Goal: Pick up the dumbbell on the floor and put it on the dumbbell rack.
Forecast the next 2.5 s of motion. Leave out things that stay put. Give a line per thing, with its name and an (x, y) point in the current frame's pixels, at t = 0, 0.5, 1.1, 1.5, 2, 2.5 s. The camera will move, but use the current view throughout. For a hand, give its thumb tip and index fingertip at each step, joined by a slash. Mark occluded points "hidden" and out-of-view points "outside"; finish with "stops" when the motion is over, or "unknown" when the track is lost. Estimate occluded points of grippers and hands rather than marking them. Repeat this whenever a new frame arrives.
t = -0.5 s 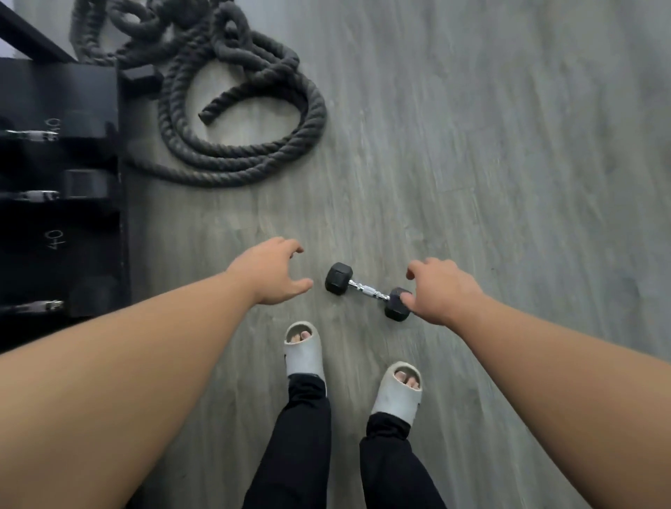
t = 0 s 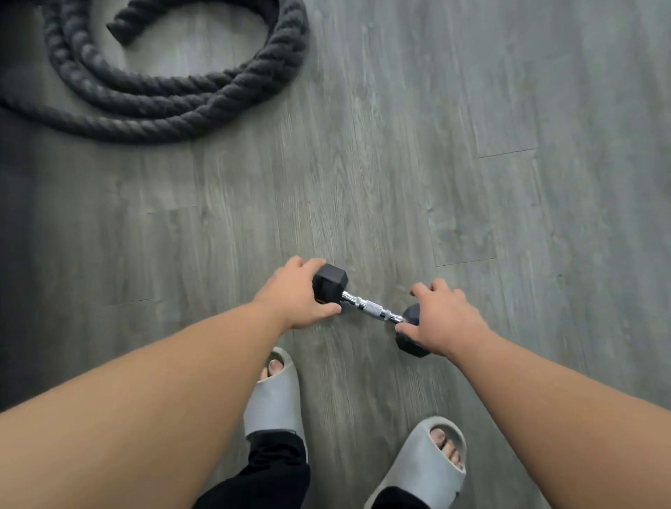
left hand: (342, 307)/(323, 260) (338, 301)/(333, 273) unknown
right hand: (394, 324)/(412, 294) (390, 328)/(398, 307) unknown

